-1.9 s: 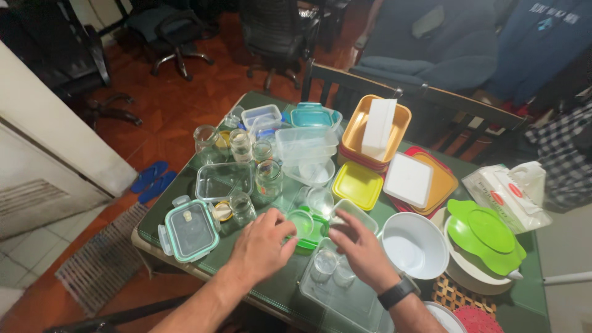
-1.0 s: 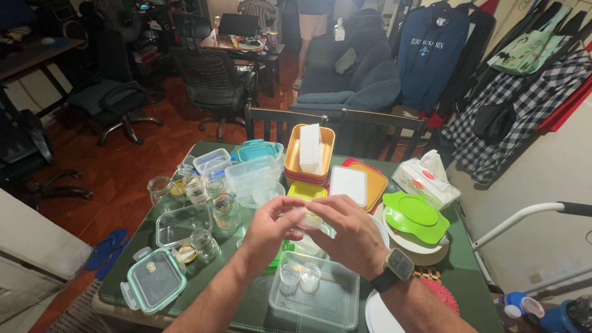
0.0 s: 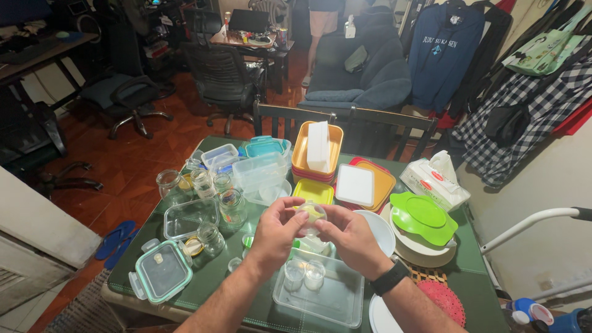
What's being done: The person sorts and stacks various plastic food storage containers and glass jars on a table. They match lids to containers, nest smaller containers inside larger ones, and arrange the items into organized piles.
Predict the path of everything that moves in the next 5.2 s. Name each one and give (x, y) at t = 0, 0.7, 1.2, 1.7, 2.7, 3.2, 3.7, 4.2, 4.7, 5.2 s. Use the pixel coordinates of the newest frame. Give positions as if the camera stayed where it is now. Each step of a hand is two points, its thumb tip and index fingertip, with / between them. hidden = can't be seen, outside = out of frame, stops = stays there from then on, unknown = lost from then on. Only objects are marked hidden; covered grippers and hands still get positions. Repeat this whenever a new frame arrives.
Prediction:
small clear plastic cup: (310, 217) (315, 227) (318, 229) (315, 227) (337, 276) (336, 279) stops
small clear plastic cup: (270, 214) (270, 214) (270, 214) (270, 214) (270, 214) (270, 214) (270, 214) (260, 210) (266, 229) (301, 226)
left hand: (305, 214)/(304, 202) (305, 210)/(314, 214) (318, 234)/(317, 214) (308, 228)/(312, 219) (306, 261)/(303, 254) (304, 289)/(302, 283) (254, 258)/(247, 242) (266, 215)/(254, 207) (265, 235)/(262, 227) (297, 226)/(295, 214)
right hand: (320, 223)/(313, 210) (325, 227)/(319, 216) (327, 222)/(318, 220) (325, 234)/(317, 219) (341, 278)/(346, 267) (342, 280)/(351, 278) (308, 269)/(311, 261) (299, 268)/(299, 258) (296, 233)/(289, 229) (309, 228)/(305, 217)

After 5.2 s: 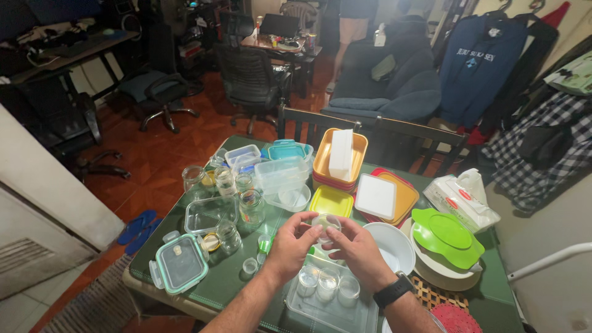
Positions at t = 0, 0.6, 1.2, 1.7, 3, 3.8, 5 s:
small clear plastic cup: (325, 228) (328, 239) (335, 249) (314, 300) (307, 298) stops
tiny clear sauce cup: (270, 268) (270, 268) (270, 268) (270, 268) (270, 268) (306, 238) (318, 225)
left hand: (319, 227)/(318, 215) (324, 230)/(325, 228) (313, 243)/(311, 235) (306, 292)/(303, 278) (267, 277)/(264, 264) (296, 252)/(298, 236) (317, 228)/(315, 217)
right hand: (332, 230)/(327, 220) (327, 244)/(323, 229) (339, 256)/(337, 239) (327, 298)/(332, 288) (320, 293)/(326, 289) (298, 249)/(302, 221) (323, 241)/(320, 209)

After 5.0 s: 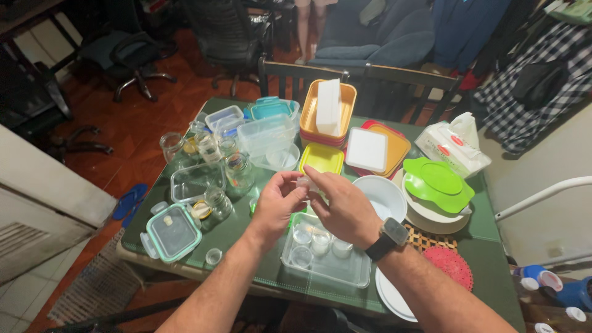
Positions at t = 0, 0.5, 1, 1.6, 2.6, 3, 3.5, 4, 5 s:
small clear plastic cup: (321, 242) hidden hidden hidden (333, 201) (335, 190) (330, 196) (335, 190) (335, 232)
tiny clear sauce cup: (305, 184) hidden hidden hidden hidden (322, 265) stops
tiny clear sauce cup: (214, 256) (214, 256) (214, 256) (214, 256) (214, 256) (214, 256) (214, 256) (214, 256) (245, 222)
left hand: (303, 188)/(301, 177) (324, 252)/(324, 237) (321, 251)/(327, 244) (324, 242)/(324, 240) (332, 193)/(334, 190) (329, 182)/(329, 179) (326, 180)/(330, 191) (339, 199)/(338, 174) (256, 223)/(250, 211)
right hand: (310, 200)/(305, 167) (339, 223)/(334, 200) (350, 253)/(351, 239) (329, 262)/(330, 254) (344, 197)/(336, 190) (338, 197)/(336, 179) (331, 202)/(328, 184) (351, 205)/(346, 176) (337, 231)/(344, 220)

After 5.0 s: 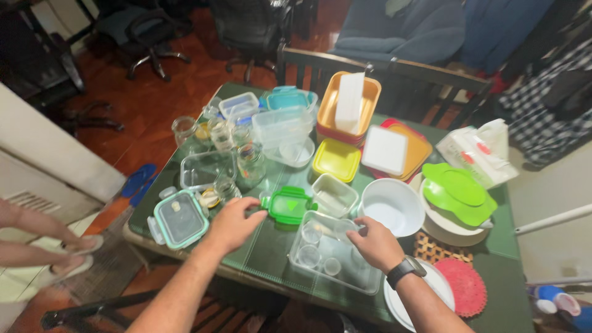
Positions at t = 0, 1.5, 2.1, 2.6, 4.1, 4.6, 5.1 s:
small clear plastic cup: (345, 231) (345, 251) stops
tiny clear sauce cup: (253, 212) (323, 200) (342, 224) (345, 222) (353, 229) (333, 187) (340, 205)
tiny clear round lid: hidden (256, 189) hidden hidden (271, 194) (330, 183) (340, 201)
left hand: (264, 216)/(259, 202) (258, 192)/(251, 190) (273, 195)/(262, 191) (268, 196)/(267, 196) (270, 192)/(265, 190) (329, 191)/(332, 180) (334, 203)/(334, 191)
right hand: (348, 231)/(356, 220) (318, 204)/(321, 196) (345, 228)/(346, 219) (350, 228)/(351, 218) (357, 236)/(358, 226) (344, 189)/(337, 184) (349, 203)/(343, 196)

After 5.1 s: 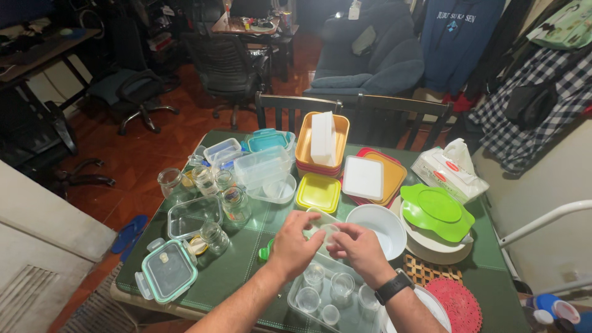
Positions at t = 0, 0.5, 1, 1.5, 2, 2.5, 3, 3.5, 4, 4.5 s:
tiny clear sauce cup: (327, 236) (368, 287) (333, 286) (284, 284) (226, 282) hidden hidden hidden hidden hidden
tiny clear round lid: (326, 232) (368, 284) (332, 283) (284, 282) (227, 279) hidden hidden hidden hidden hidden
clear rectangular plastic tub: (338, 298) (340, 294) (307, 297) (291, 276) stops
left hand: (322, 234)/(321, 223) (303, 280)/(291, 267) (259, 295)/(257, 293) (188, 267)/(192, 258) (85, 256)/(96, 252) (63, 222)/(75, 222) (23, 95)/(60, 103) (112, 66)/(127, 75) (195, 81)/(199, 88) (249, 103)/(254, 110)
right hand: (336, 233)/(331, 226) (363, 306)/(363, 296) (329, 306)/(329, 302) (232, 285)/(236, 272) (120, 256)/(126, 245) (64, 204)/(74, 197) (93, 115)/(116, 108) (148, 77)/(158, 81) (181, 78)/(203, 83) (218, 102)/(229, 107)

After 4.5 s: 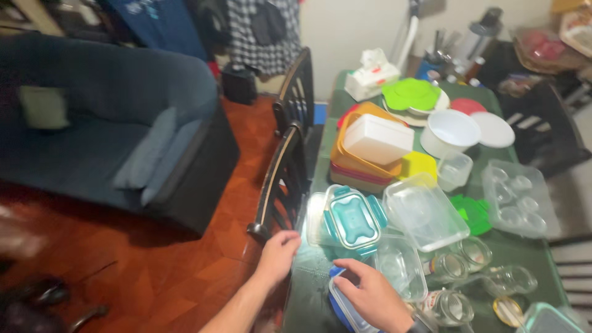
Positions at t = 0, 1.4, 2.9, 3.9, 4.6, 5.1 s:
clear rectangular lid with label: (317, 218) (339, 190) outside outside outside outside
teal clip-lock lid: (352, 220) (358, 246) (339, 238) stops
left hand: (299, 240)/(299, 237) (314, 171)/(314, 173) outside outside outside (591, 210)/(573, 199)
right hand: (338, 281)/(335, 263) (331, 251)/(344, 229) outside outside outside outside

